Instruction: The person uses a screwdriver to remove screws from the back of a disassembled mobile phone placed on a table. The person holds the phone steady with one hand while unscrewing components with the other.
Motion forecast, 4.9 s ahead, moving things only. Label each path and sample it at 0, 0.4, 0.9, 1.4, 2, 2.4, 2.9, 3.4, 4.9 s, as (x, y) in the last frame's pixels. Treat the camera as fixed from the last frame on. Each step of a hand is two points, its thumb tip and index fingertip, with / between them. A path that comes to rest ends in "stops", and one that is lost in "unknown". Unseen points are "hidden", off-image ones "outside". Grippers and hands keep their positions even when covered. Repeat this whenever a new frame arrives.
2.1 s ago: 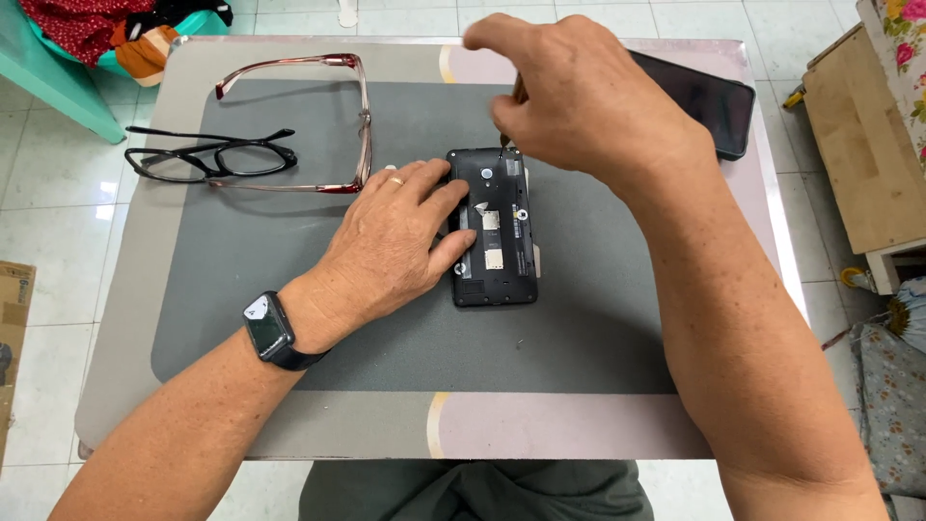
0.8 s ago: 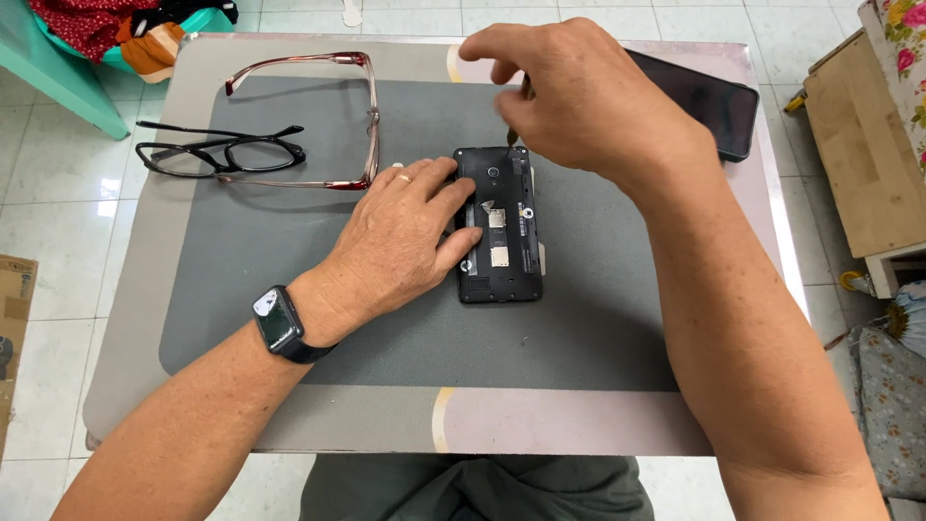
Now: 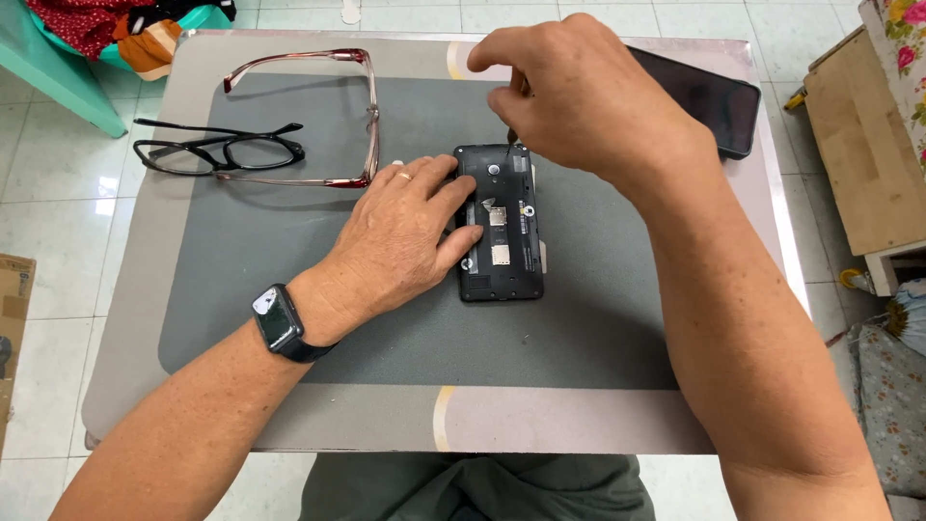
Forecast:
right hand: (512, 88)/(476, 64) (536, 101)/(480, 48) (508, 93)/(491, 66) (529, 81)/(495, 53) (536, 106)/(475, 53) (505, 83)/(484, 68) (524, 85)/(491, 65) (543, 96)/(476, 52) (528, 99)/(493, 67)

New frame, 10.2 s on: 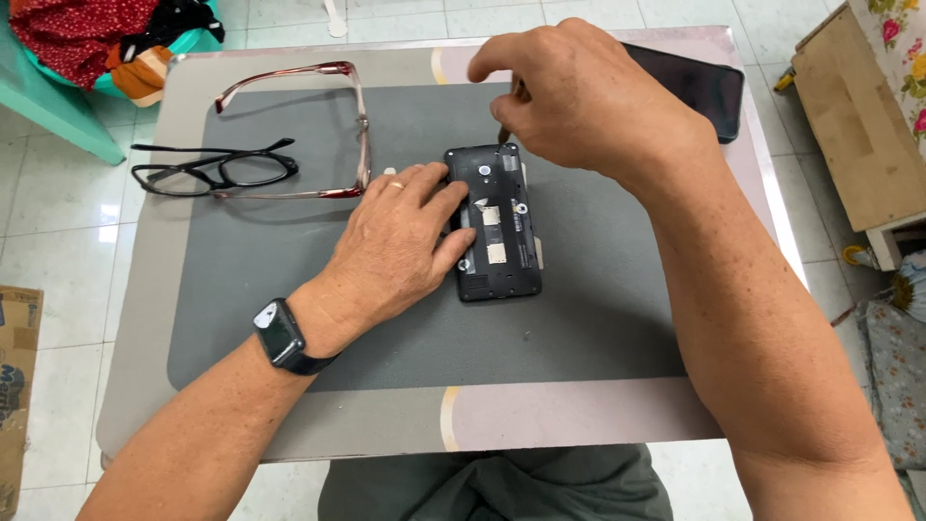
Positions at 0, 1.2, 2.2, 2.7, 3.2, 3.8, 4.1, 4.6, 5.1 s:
right hand: (515, 100)/(477, 77) (513, 78)/(477, 59) (526, 84)/(467, 85) (507, 94)/(475, 84) (510, 98)/(475, 75) (518, 96)/(482, 76) (497, 91)/(485, 79) (501, 99)/(483, 75) (524, 88)/(487, 48)

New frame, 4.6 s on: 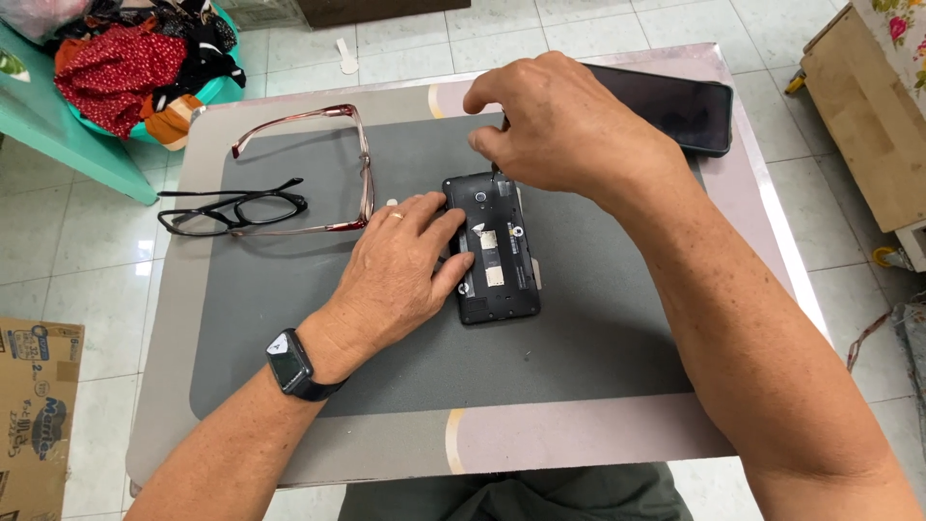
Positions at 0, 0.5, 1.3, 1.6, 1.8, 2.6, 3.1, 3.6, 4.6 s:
small brass-colored screwdriver: (502, 137) (502, 132) (496, 137) (492, 145) (494, 144) (500, 133) (494, 140) (517, 146) (573, 159)
left hand: (467, 258)/(458, 221) (467, 258)/(457, 223) (467, 259)/(457, 220) (468, 258)/(457, 220) (467, 258)/(457, 220) (468, 258)/(457, 219) (466, 258)/(457, 221) (467, 256)/(457, 216) (473, 240)/(465, 198)
right hand: (487, 133)/(471, 111) (508, 120)/(473, 86) (497, 131)/(455, 94) (497, 131)/(442, 119) (496, 130)/(441, 118) (483, 126)/(467, 105) (477, 127)/(458, 107) (444, 160)/(417, 142) (589, 73)/(570, 80)

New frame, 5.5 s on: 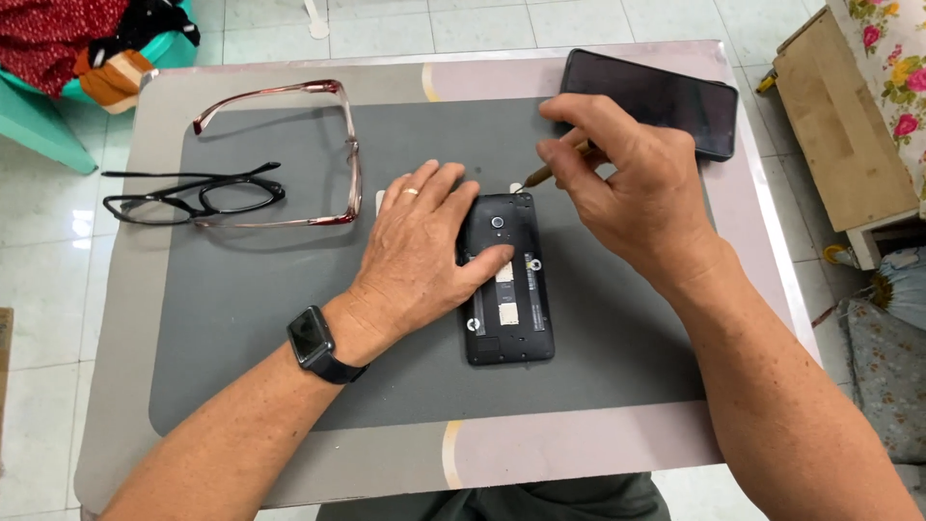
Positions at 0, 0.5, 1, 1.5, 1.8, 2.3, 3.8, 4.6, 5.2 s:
small brass-colored screwdriver: (564, 162) (551, 173) (537, 176) (531, 168) (531, 164) (532, 161) (513, 179) (543, 170) (557, 163)
left hand: (505, 251)/(472, 197) (505, 254)/(474, 195) (504, 256)/(476, 197) (500, 252)/(475, 201) (499, 256)/(460, 195) (496, 258)/(454, 210) (497, 258)/(463, 206) stops
right hand: (549, 142)/(549, 117) (541, 154)/(535, 133) (545, 175)/(497, 129) (536, 156)/(496, 109) (514, 141)/(509, 119) (538, 143)/(508, 115) (525, 183)/(467, 137) (530, 160)/(497, 125) (547, 149)/(516, 116)

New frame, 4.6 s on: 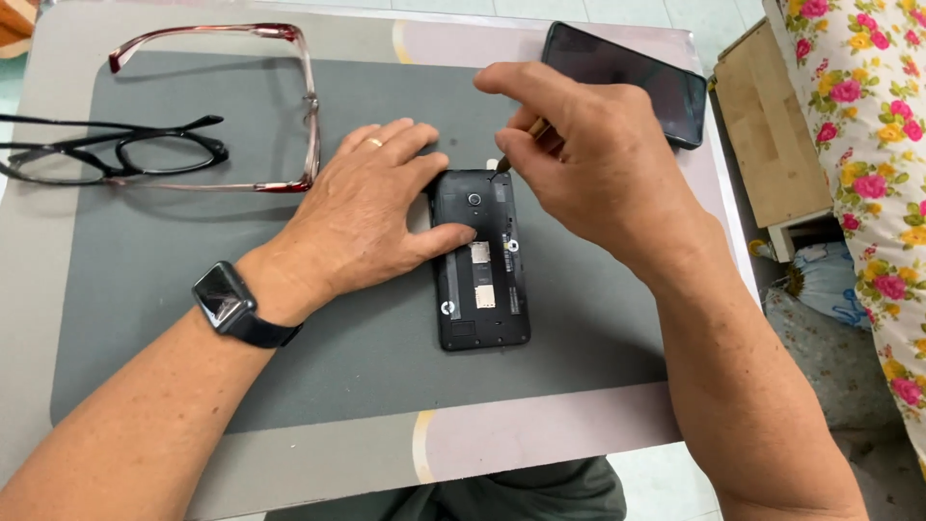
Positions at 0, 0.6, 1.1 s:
small brass-colored screwdriver: (530, 142) (544, 136) (546, 132)
right hand: (515, 131)/(483, 87) (533, 120)/(504, 80) (549, 137)/(500, 77)

